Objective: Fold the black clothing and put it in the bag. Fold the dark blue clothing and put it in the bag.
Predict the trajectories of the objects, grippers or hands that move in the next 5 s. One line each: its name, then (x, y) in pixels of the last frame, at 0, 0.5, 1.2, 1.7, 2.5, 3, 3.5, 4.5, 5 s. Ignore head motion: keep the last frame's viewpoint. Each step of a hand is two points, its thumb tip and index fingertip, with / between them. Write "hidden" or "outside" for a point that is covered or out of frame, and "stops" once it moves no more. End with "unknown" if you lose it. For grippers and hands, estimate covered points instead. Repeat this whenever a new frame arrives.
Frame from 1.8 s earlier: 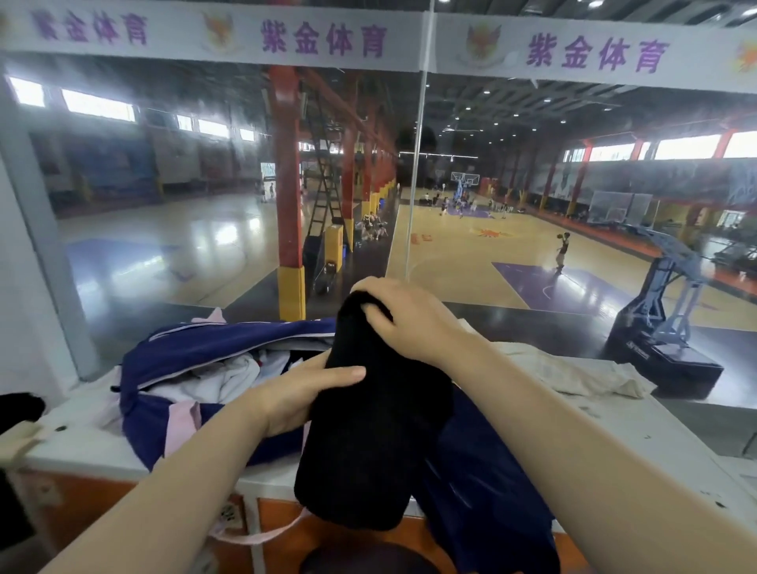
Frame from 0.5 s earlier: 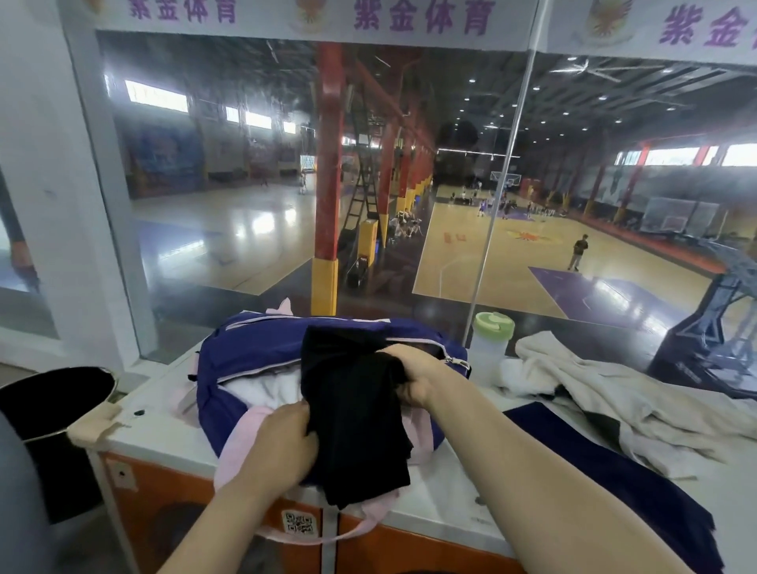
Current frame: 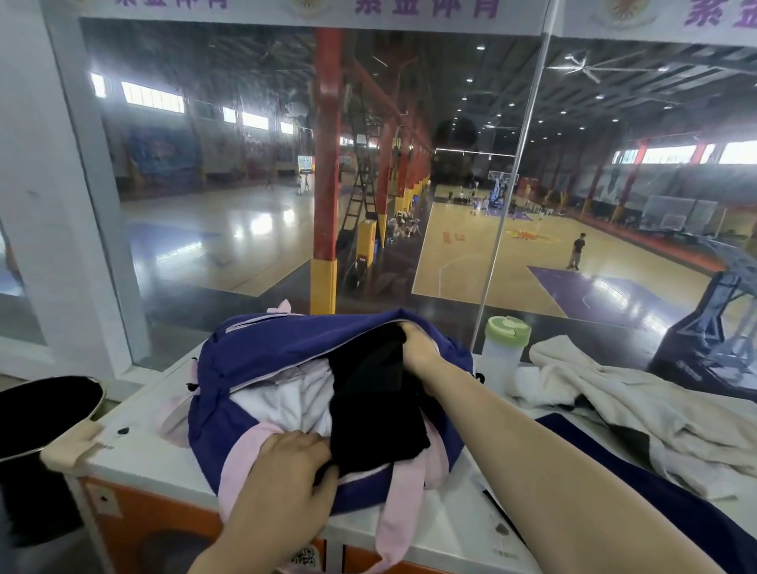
black clothing: (374, 400) (370, 391) (375, 413) (374, 360) (363, 356) stops
dark blue clothing with pink trim: (651, 491) (651, 491) (651, 491) (651, 491) (651, 491) (669, 548) (668, 537) (690, 490) (682, 400)
blue duffel bag with pink straps: (319, 408) (319, 408) (316, 411) (315, 406) (310, 387) (285, 377) stops
left hand: (332, 477)/(332, 484) (343, 444)/(339, 463) (422, 385)/(425, 371) (426, 404)/(420, 367) (465, 390)/(485, 383) (607, 531)/(603, 497) (549, 492)/(565, 479) (614, 439)/(623, 429) (612, 354)/(622, 338)
right hand: (396, 334)/(392, 332) (384, 346)/(368, 315) (424, 387)/(436, 391) (445, 408)/(455, 418) (579, 453)/(543, 408) outside/(671, 535) outside/(674, 565) (730, 509)/(692, 462) (750, 394)/(714, 373)

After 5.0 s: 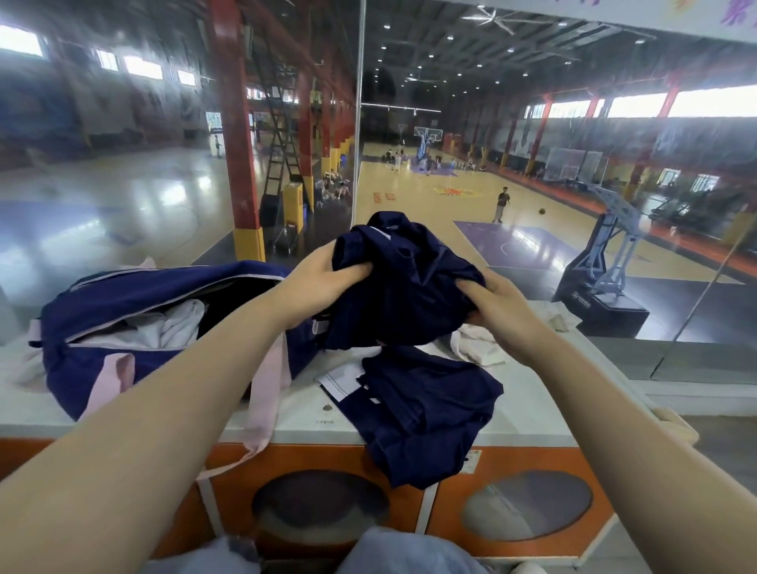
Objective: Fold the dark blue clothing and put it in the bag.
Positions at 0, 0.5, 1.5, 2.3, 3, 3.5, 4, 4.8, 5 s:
dark blue clothing with pink trim: (400, 284) (333, 328) (294, 341) (233, 351) (207, 335) (212, 316) (191, 319) stops
blue duffel bag with pink straps: (172, 337) (172, 337) (172, 337) (172, 337) (223, 349) (232, 349) (229, 345) (196, 331) (192, 331)
left hand: (372, 262)/(378, 249) (291, 282)/(301, 277) (270, 290)/(281, 281) (204, 281)/(217, 284) (164, 282)/(177, 240) (137, 264)/(172, 223) (135, 275)/(177, 236) (222, 324)/(246, 287) (287, 347)/(308, 309)
right hand: (457, 278)/(438, 268) (359, 296)/(357, 267) (306, 258)/(291, 236) (241, 308)/(247, 290) (201, 302)/(188, 301) (223, 274)/(232, 270) (175, 329)/(193, 298) (260, 336)/(272, 304) (332, 360)/(342, 330)

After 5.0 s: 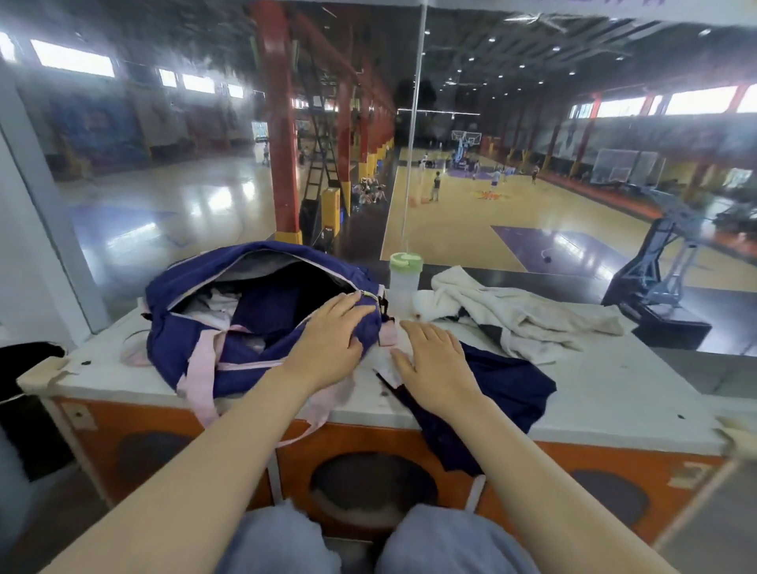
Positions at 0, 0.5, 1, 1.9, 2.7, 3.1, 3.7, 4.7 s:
dark blue clothing with white lettering: (491, 396) (477, 394) (484, 395) (469, 359) (458, 362) (472, 374) (460, 371) (350, 336)
left hand: (353, 335)/(371, 301) (489, 430)/(480, 374) (455, 460)/(487, 391) (428, 337)/(431, 341) (420, 325)/(434, 327) (458, 339)/(468, 340) (440, 345)/(440, 345) (334, 298)/(347, 303)
right hand: (395, 348)/(402, 321) (518, 430)/(499, 380) (527, 430)/(515, 406) (498, 339)/(517, 347) (476, 343)/(494, 349) (480, 352)/(490, 350) (501, 362)/(500, 356) (392, 263)/(374, 278)

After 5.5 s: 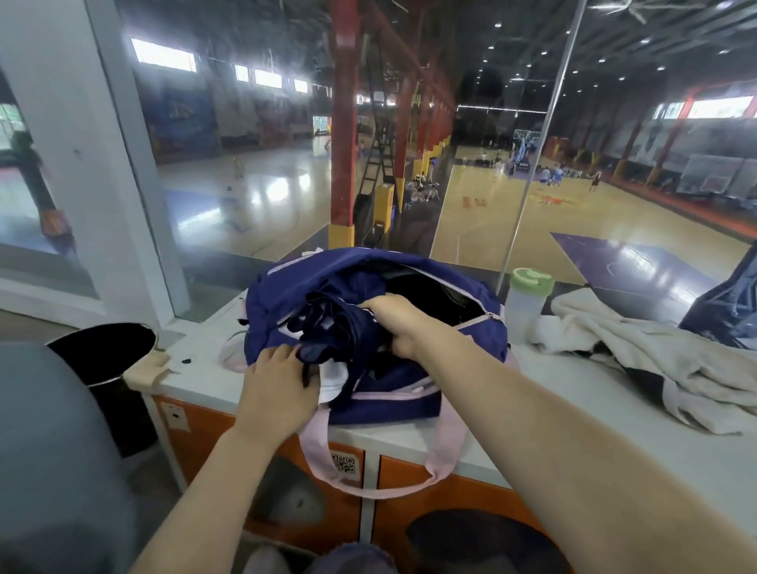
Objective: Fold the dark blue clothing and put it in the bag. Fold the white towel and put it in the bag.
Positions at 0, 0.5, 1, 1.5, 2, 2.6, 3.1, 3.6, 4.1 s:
dark blue clothing with white lettering: (341, 322) (305, 315) (307, 313) (318, 306) (330, 315) stops
white towel: (668, 355) (668, 355) (668, 355) (668, 355) (668, 355) (648, 350) (669, 338) (691, 252) (571, 340)
left hand: (311, 372)/(310, 363) (312, 367)/(310, 357) (299, 342)/(293, 346) (286, 331)/(292, 324) (430, 349)/(433, 319) (619, 426)/(614, 397) (655, 438)/(664, 411) outside/(741, 273) (713, 272)/(734, 281)
right hand: (356, 314)/(350, 308) (328, 296)/(335, 295) (297, 321)/(298, 292) (312, 308)/(316, 282) (476, 333)/(468, 304) (698, 387)/(707, 361) outside outside outside

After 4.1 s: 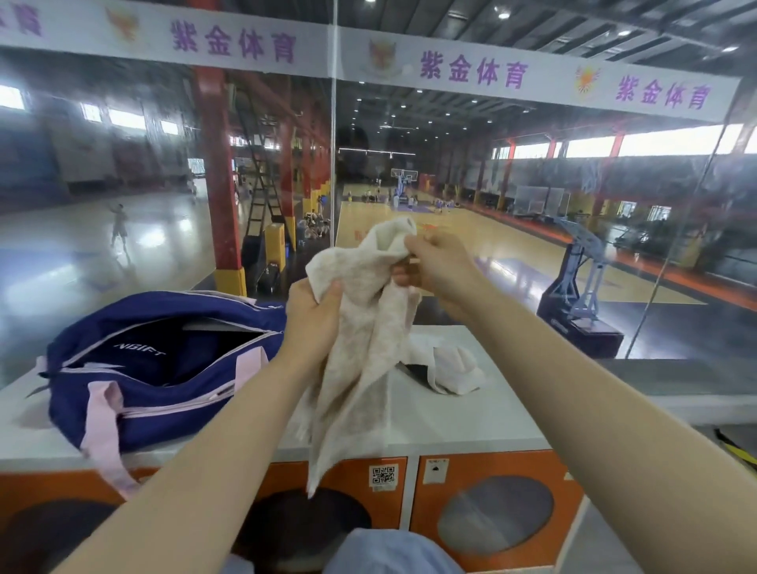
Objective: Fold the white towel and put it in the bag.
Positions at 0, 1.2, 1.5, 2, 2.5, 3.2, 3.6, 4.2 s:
white towel: (361, 337) (366, 405) (364, 395) (380, 382) (379, 379) (344, 403) (348, 427) (345, 444)
left hand: (338, 276)/(346, 280) (304, 408)/(321, 384) (322, 462)/(328, 428) (328, 388)/(313, 383) (385, 412)/(365, 414) (347, 306)/(350, 315) (288, 320)/(348, 338) (289, 335)/(348, 348)
right hand: (409, 245)/(400, 257) (373, 450)/(340, 435) (346, 448)/(321, 419) (416, 355)/(406, 357) (430, 338)/(424, 339) (382, 319)/(373, 319) (358, 330)/(361, 343) (326, 344)/(317, 352)

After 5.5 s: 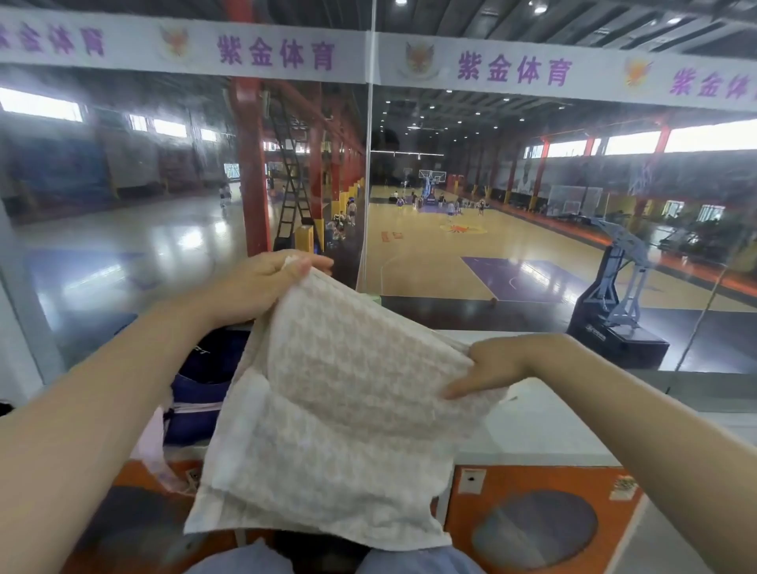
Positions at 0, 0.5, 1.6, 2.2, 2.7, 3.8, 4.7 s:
white towel: (343, 408) (388, 336) (425, 351) (428, 390) (439, 395) (387, 397) (398, 394)
left hand: (311, 252)/(337, 264) (274, 222)/(274, 244) (345, 279)/(349, 289) (347, 416)/(352, 401) (435, 393)/(436, 371) (334, 371)/(349, 380) (368, 404)/(363, 380)
right hand: (437, 395)/(452, 378) (512, 245)/(491, 216) (531, 288)/(526, 290) (523, 431)/(522, 436) (505, 410)/(514, 421) (354, 368)/(361, 368) (417, 367)/(435, 383)

